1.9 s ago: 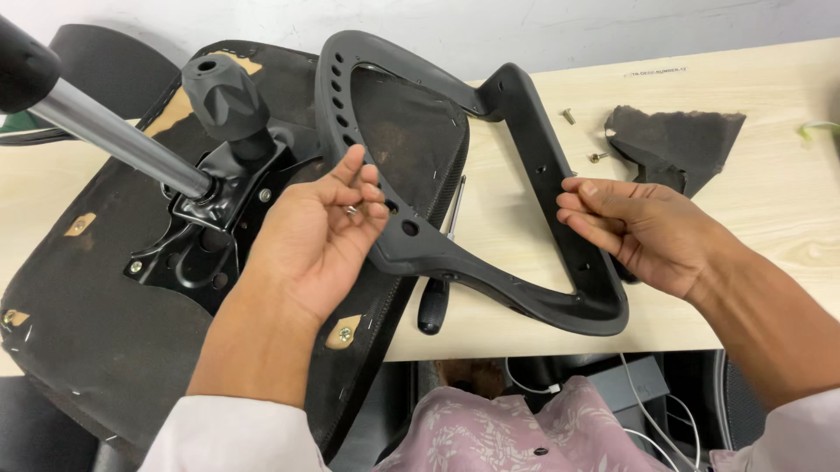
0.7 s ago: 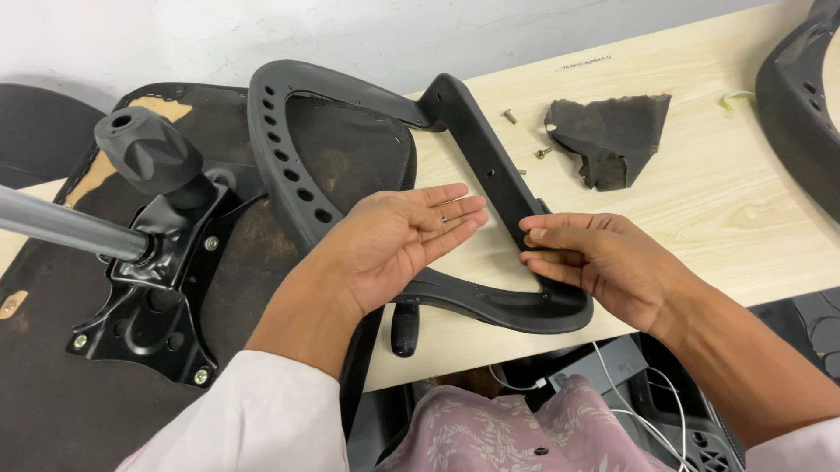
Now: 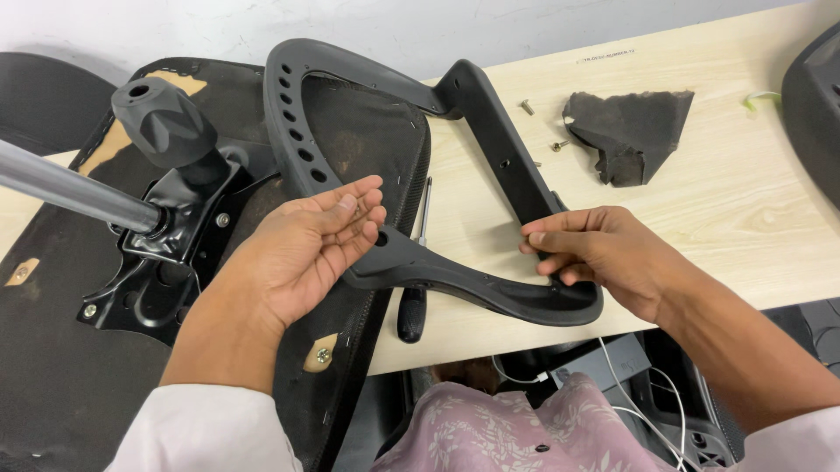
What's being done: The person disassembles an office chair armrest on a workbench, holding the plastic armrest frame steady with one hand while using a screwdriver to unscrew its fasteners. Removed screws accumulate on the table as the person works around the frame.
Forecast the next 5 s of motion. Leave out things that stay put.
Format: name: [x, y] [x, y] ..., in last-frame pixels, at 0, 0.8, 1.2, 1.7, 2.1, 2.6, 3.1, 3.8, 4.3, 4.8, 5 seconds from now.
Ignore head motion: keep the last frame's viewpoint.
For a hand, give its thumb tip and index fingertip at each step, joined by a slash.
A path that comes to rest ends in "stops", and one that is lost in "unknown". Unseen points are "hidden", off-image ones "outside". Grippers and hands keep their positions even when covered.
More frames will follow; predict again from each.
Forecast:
bunch of small screws: [387, 214] [304, 228] [301, 256] [299, 248] [310, 242] [324, 249] [333, 247] [345, 258] hidden hidden hidden
left hand: [350, 195]/[376, 186] [299, 202]/[328, 189] [290, 210]/[327, 207] [284, 205]/[326, 211] [309, 223]/[340, 210] [335, 206]/[365, 199] [346, 202]/[369, 203] [351, 218]/[377, 208] stops
right hand: [540, 237]/[529, 240] [479, 244]/[481, 263] [400, 212]/[393, 229] [350, 102]/[335, 114] [368, 104]/[357, 112] [445, 139]/[439, 148] [462, 214]/[451, 220] [478, 268]/[479, 273] [486, 278]/[484, 281] stops

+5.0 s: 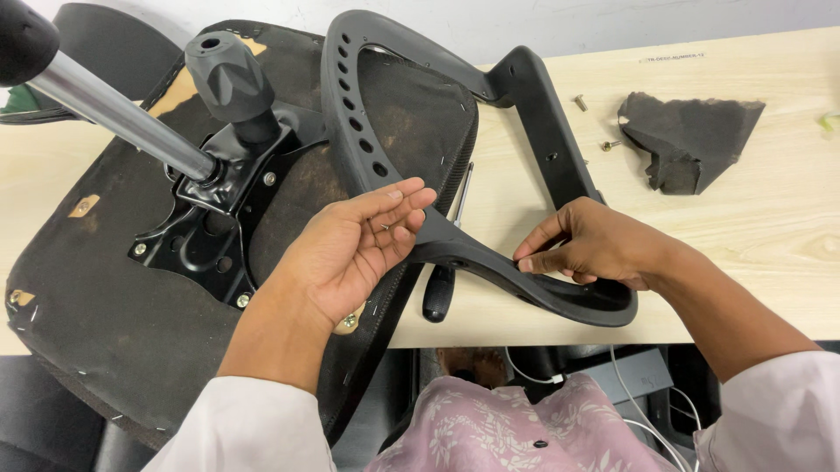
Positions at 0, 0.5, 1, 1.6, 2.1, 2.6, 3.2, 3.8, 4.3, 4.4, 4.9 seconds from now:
black-handled Phillips screwdriver: [627, 231] [627, 231] [627, 231] [627, 231] [623, 218] [618, 219] [637, 198] [650, 196] [646, 202] [642, 204] [601, 214]
bunch of small screws: hidden [391, 211] [430, 183] hidden hidden hidden [405, 141] stops
left hand: [393, 190]/[418, 186] [398, 171]/[422, 167] [445, 136]/[463, 153] [488, 190]/[477, 182] [440, 124]/[435, 123] [398, 123]/[403, 124] [364, 135]/[368, 134] [380, 177]/[399, 194] [518, 284]/[520, 321] [530, 281]/[521, 304] [526, 263]/[513, 262]
right hand: [522, 269]/[519, 269] [527, 259]/[523, 265] [609, 195]/[610, 185] [614, 221]/[608, 202] [612, 222]/[606, 204] [611, 219]/[612, 200] [657, 217]/[638, 212] [672, 214]/[652, 208] [673, 208]/[650, 216] [649, 212]/[641, 237] [576, 242]/[593, 262]

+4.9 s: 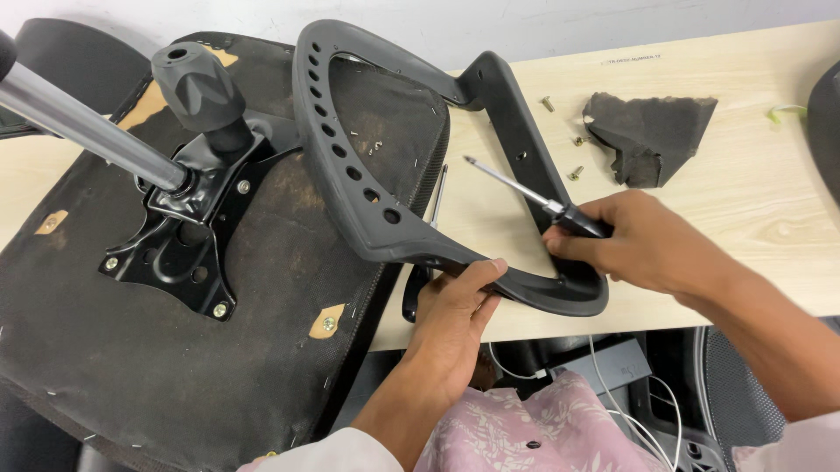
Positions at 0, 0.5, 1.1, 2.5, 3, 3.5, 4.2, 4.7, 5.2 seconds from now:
black-handled Phillips screwdriver: [562, 212] [503, 237] [500, 237] [571, 221] [601, 229] [587, 228] [573, 225] [560, 211] [555, 211]
left hand: [497, 263]/[486, 263] [499, 265]/[487, 270] [503, 267]/[489, 274] [511, 272]/[504, 274] [511, 271]/[505, 277] [513, 272]/[500, 281] [514, 272]/[497, 281] [510, 278]/[491, 299] [516, 266]/[507, 288]
right hand: [545, 242]/[562, 261] [506, 260]/[510, 255] [509, 260]/[525, 260] [593, 233]/[595, 208] [643, 235]/[632, 220] [639, 231]/[635, 219] [608, 248]/[579, 190] [611, 199]/[614, 192] [612, 200]/[607, 188]

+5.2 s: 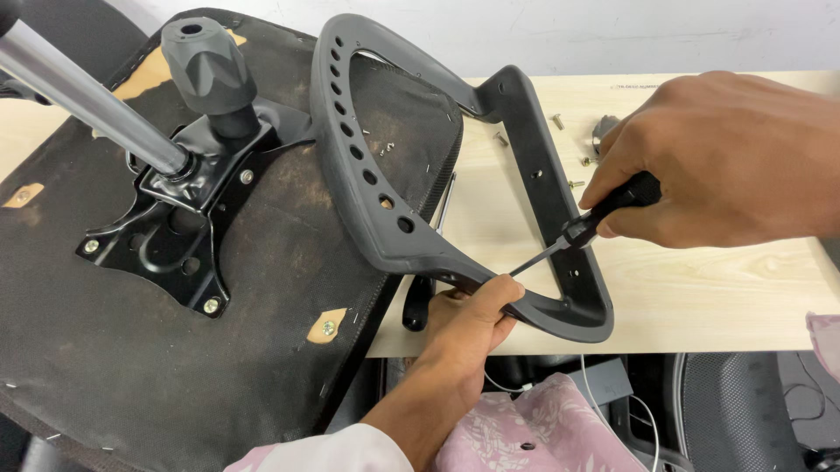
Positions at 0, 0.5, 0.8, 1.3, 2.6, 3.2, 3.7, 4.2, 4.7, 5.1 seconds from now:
black-handled Phillips screwdriver: [577, 233] [583, 233] [585, 238] [583, 232] [572, 228] [557, 239] [565, 234] [563, 248] [556, 245] [564, 245]
left hand: [521, 281]/[503, 302] [518, 285]/[491, 295] [517, 287]/[504, 294] [517, 287]/[502, 300] [514, 285]/[503, 301] [516, 296]/[487, 318] [515, 296]/[486, 322] [511, 290]/[495, 295] [514, 289]/[500, 299] [516, 288]/[507, 297]
right hand: [623, 225]/[617, 213] [620, 234]/[610, 216] [621, 238]/[611, 216] [619, 232]/[610, 215] [624, 222]/[601, 207] [595, 228]/[574, 220] [607, 235]/[587, 211] [615, 264]/[589, 218] [586, 228]/[591, 206] [603, 249]/[576, 211]

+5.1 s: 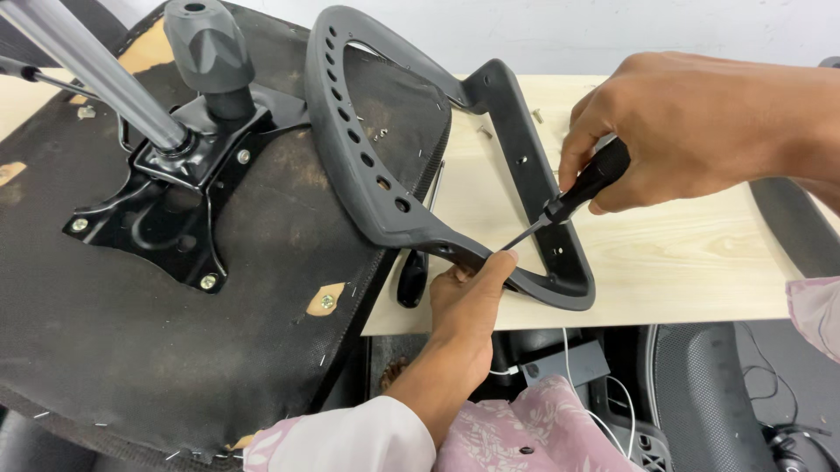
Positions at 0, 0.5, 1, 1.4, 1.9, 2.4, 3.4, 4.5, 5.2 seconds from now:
left hand: [510, 258]/[501, 268] [523, 271]/[511, 268] stops
right hand: [593, 210]/[567, 179] [586, 199]/[569, 187] [589, 203]/[568, 181] [593, 203]/[585, 188] [588, 193]/[593, 180] [581, 195]/[576, 178] [591, 228]/[564, 183] [576, 189]/[570, 175] [575, 195]/[552, 188]

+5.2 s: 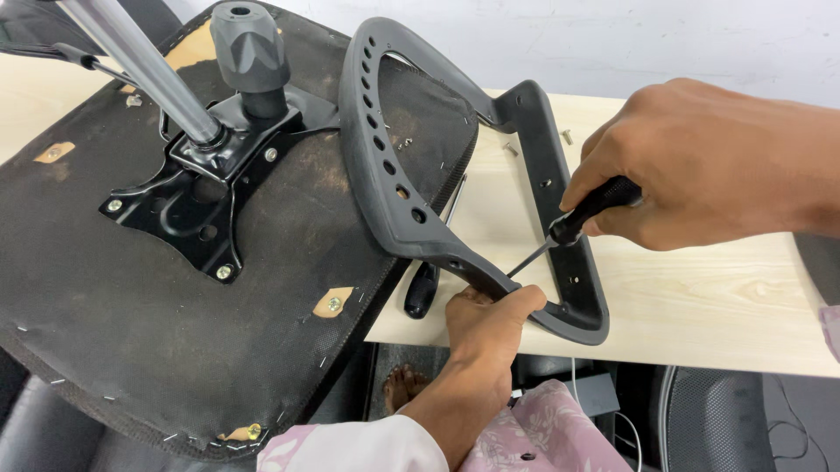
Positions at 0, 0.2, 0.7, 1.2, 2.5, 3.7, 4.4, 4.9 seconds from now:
left hand: [539, 297]/[528, 297] [538, 298]/[526, 297] [536, 295]/[527, 295] [539, 295]/[525, 299] [537, 295]/[524, 299] [541, 292]/[524, 294] [544, 291]/[522, 291] [538, 288]/[506, 276]
right hand: [599, 224]/[575, 215] [612, 228]/[603, 213] [587, 222]/[584, 208] [600, 229]/[594, 199] [597, 226]/[615, 218] [591, 234]/[576, 207] [609, 252]/[580, 209] [631, 230]/[611, 209]

